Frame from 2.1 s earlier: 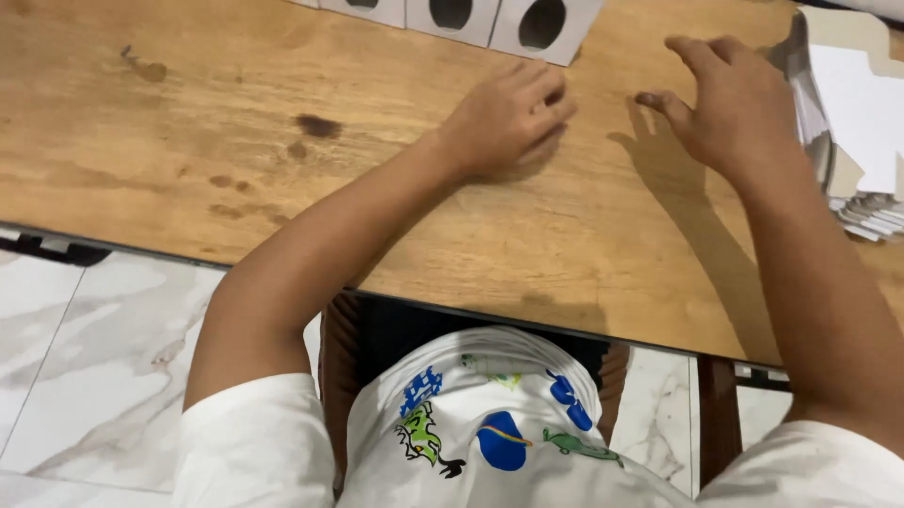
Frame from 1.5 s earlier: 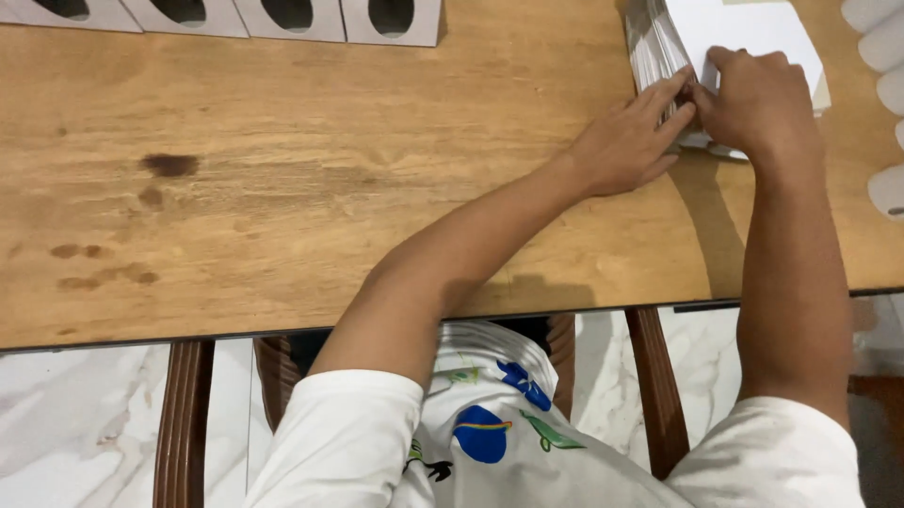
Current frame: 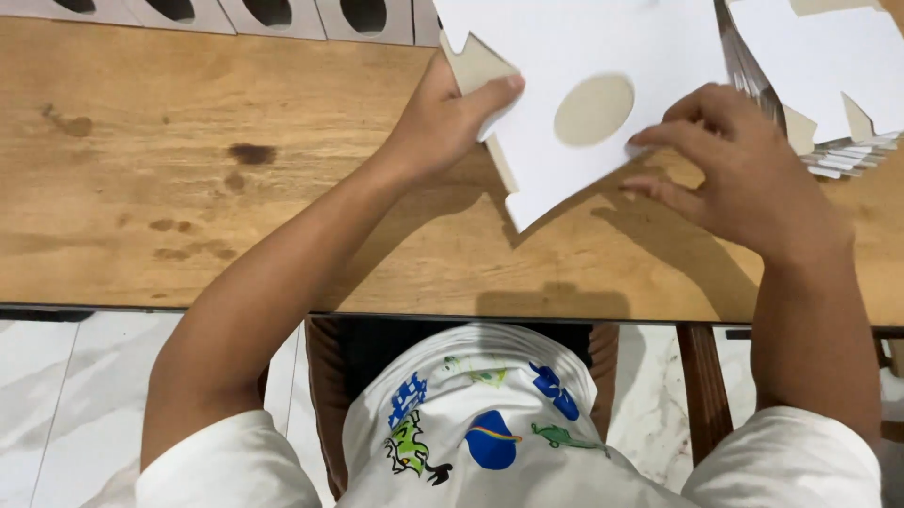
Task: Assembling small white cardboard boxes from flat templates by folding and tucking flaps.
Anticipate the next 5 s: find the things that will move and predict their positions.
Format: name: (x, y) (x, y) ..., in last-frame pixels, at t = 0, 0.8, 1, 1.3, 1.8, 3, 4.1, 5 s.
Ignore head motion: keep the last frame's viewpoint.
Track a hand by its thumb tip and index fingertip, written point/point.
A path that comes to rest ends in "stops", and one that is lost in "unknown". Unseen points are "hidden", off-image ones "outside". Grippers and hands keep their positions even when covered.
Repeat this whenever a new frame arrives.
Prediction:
white cardboard box template with oval window: (586, 78) (543, 187) (542, 186) (544, 193) (539, 187) (550, 183) (588, 158) (557, 166)
left hand: (517, 81)/(511, 56) (479, 124)/(520, 136) (479, 121)/(513, 130) (486, 130)/(482, 153) (503, 156)/(522, 141) (511, 172)/(533, 164) (517, 202)/(548, 129) (473, 125)/(502, 80)
right hand: (628, 193)/(638, 144) (545, 210)/(537, 145) (548, 206)/(539, 144) (553, 198)/(552, 133) (553, 198)/(535, 129) (573, 185)/(530, 107) (661, 136)/(648, 62) (610, 120)/(606, 63)

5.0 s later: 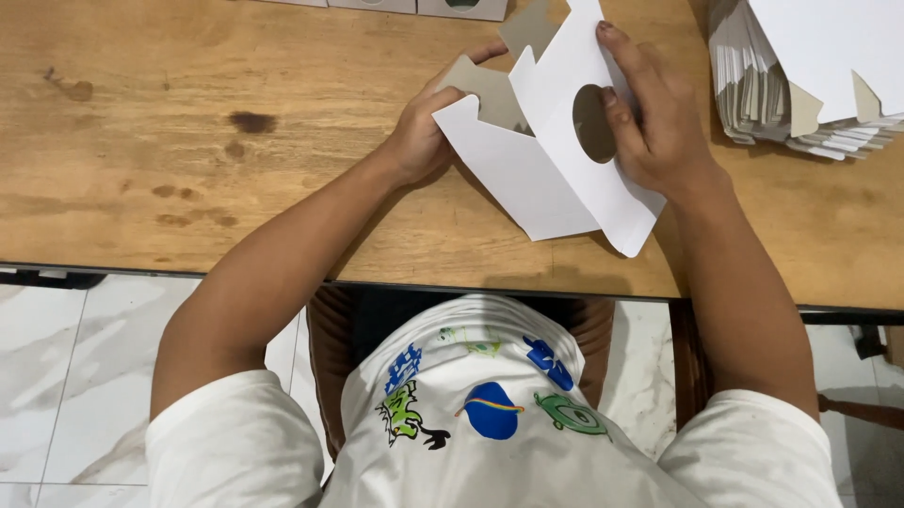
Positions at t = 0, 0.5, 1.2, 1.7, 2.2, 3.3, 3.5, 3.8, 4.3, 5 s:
white cardboard box template with oval window: (554, 134) (552, 133) (567, 146) (524, 159) (485, 157) (453, 120) (474, 122) (483, 125) (483, 125) (489, 130)
left hand: (473, 93)/(504, 48) (471, 95)/(506, 42) (479, 72)/(502, 29) (534, 140)/(532, 107) (488, 129)/(512, 103) (447, 95)/(460, 97) (523, 123)/(539, 53) (534, 120)/(540, 76) (526, 113)/(543, 77) (526, 117)/(536, 79)
right hand: (612, 90)/(609, 30) (607, 84)/(623, 21) (626, 85)/(623, 32) (558, 117)/(549, 95) (535, 144)/(527, 116) (547, 123)/(558, 119) (553, 105)/(541, 91) (554, 108)/(538, 89) (541, 170)/(529, 150) (554, 124)/(550, 119)

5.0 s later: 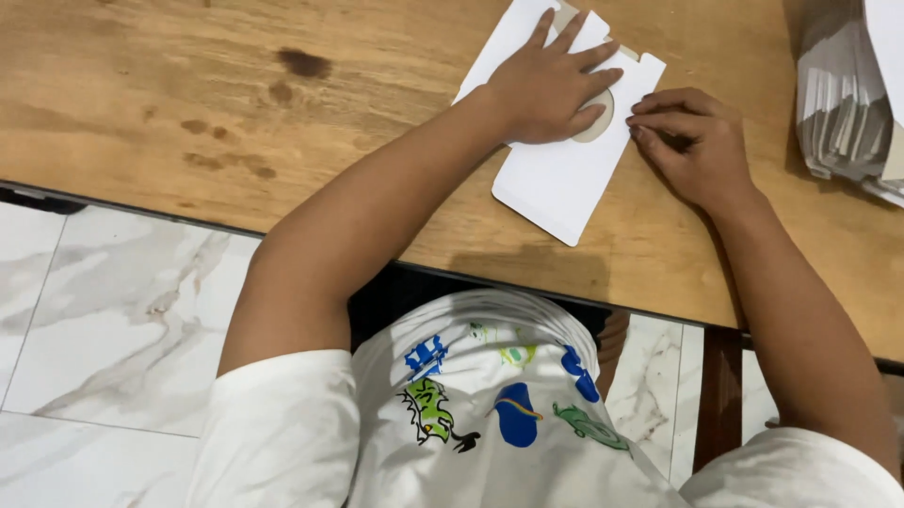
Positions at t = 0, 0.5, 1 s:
right hand: (633, 126)/(630, 121) (620, 137)/(622, 134) (621, 150)/(626, 147)

